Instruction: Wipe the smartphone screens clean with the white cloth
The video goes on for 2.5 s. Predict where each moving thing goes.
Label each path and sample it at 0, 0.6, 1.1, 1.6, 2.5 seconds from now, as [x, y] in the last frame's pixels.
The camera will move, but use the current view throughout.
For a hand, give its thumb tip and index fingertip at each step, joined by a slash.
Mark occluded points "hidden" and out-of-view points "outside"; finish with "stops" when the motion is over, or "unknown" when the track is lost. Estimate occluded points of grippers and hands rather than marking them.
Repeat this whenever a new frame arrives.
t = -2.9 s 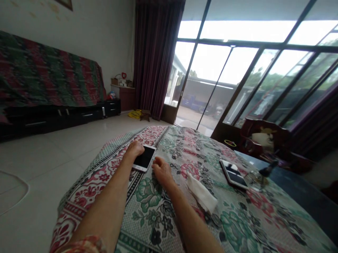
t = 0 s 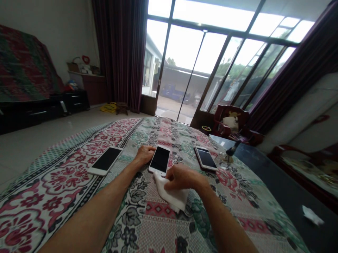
white cloth: [170, 192] [173, 146] [175, 147] [179, 148] [174, 148]
right hand: [169, 186]/[171, 187] [177, 151]/[174, 147] [180, 152]/[177, 149] [182, 153]/[180, 150] [178, 151]/[177, 149]

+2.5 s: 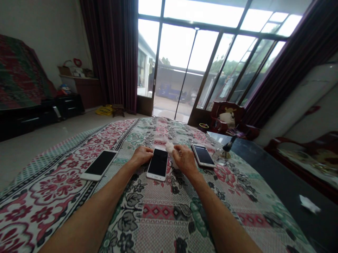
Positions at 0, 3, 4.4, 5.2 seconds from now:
white cloth: [170, 147] [154, 166] [156, 163] [155, 154]
left hand: [156, 156]/[158, 155] [151, 160]/[155, 156] [152, 147]/[155, 144] [149, 143]/[153, 144]
right hand: [175, 150]/[173, 148] [165, 173]/[152, 173] [163, 179]/[153, 173] [159, 162]/[153, 159]

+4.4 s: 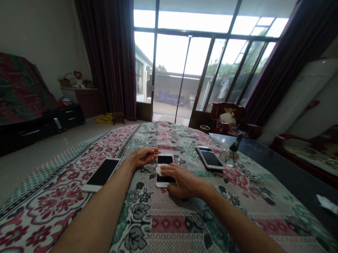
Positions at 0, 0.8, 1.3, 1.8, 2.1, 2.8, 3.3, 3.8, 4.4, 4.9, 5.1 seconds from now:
white cloth: [161, 169] [159, 159] [161, 177] [161, 174] [161, 172] [161, 153] [162, 184] [164, 153] [164, 172] [163, 183] [161, 182]
left hand: [155, 153]/[158, 149] [152, 148]/[157, 149] [150, 147]/[156, 149] [149, 148]/[155, 149] [149, 148]/[155, 149] [150, 149]/[156, 149] [150, 148]/[156, 149] [152, 149]/[156, 149] [151, 168]/[155, 155] [152, 172]/[158, 163] [151, 174]/[157, 166]
right hand: [170, 186]/[159, 180] [165, 168]/[158, 165] [169, 187]/[160, 185] unknown

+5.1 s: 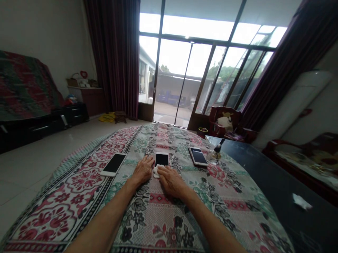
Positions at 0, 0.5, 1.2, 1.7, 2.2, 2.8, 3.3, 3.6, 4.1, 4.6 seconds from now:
white cloth: [157, 171] [157, 164] [159, 155] [163, 170] [161, 173] [162, 170] [162, 171] [163, 160] [161, 157] [162, 172]
right hand: [161, 177]/[156, 175] [160, 170]/[155, 167] [161, 159]/[157, 158] [167, 180]/[161, 173] [167, 181]/[160, 176] [166, 180]/[160, 174] [168, 177]/[161, 172] [167, 164]/[161, 162] [166, 164]/[159, 160] [170, 180]/[160, 173]

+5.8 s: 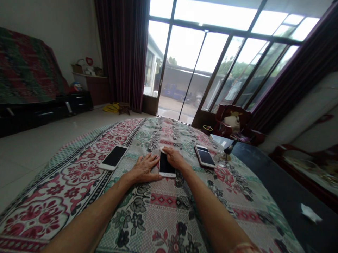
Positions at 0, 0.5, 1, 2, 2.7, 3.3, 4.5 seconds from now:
white cloth: [163, 150] [163, 151] [164, 162] [163, 162] [164, 149] [166, 159] [166, 155]
right hand: [169, 155]/[161, 151] [169, 157]/[161, 153] [173, 172]/[162, 163] [171, 171]/[159, 164] [170, 154]/[161, 152] [173, 168]/[163, 162] [171, 160]/[164, 158]

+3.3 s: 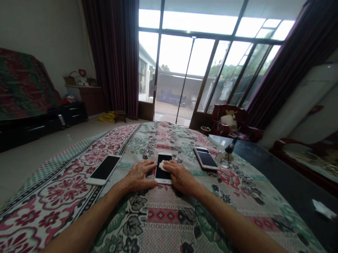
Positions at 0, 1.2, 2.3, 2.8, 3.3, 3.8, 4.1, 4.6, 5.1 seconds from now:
white cloth: [163, 165] [163, 160] [161, 154] [159, 156] [158, 157] [159, 176] [159, 177] [160, 172] [166, 161]
right hand: [172, 174]/[160, 169] [169, 166]/[161, 164] [168, 158]/[160, 158] [165, 161]/[158, 161] [164, 161]/[157, 162] [166, 180]/[161, 183] [167, 182]/[161, 186] [167, 177]/[162, 181] [170, 166]/[164, 168]

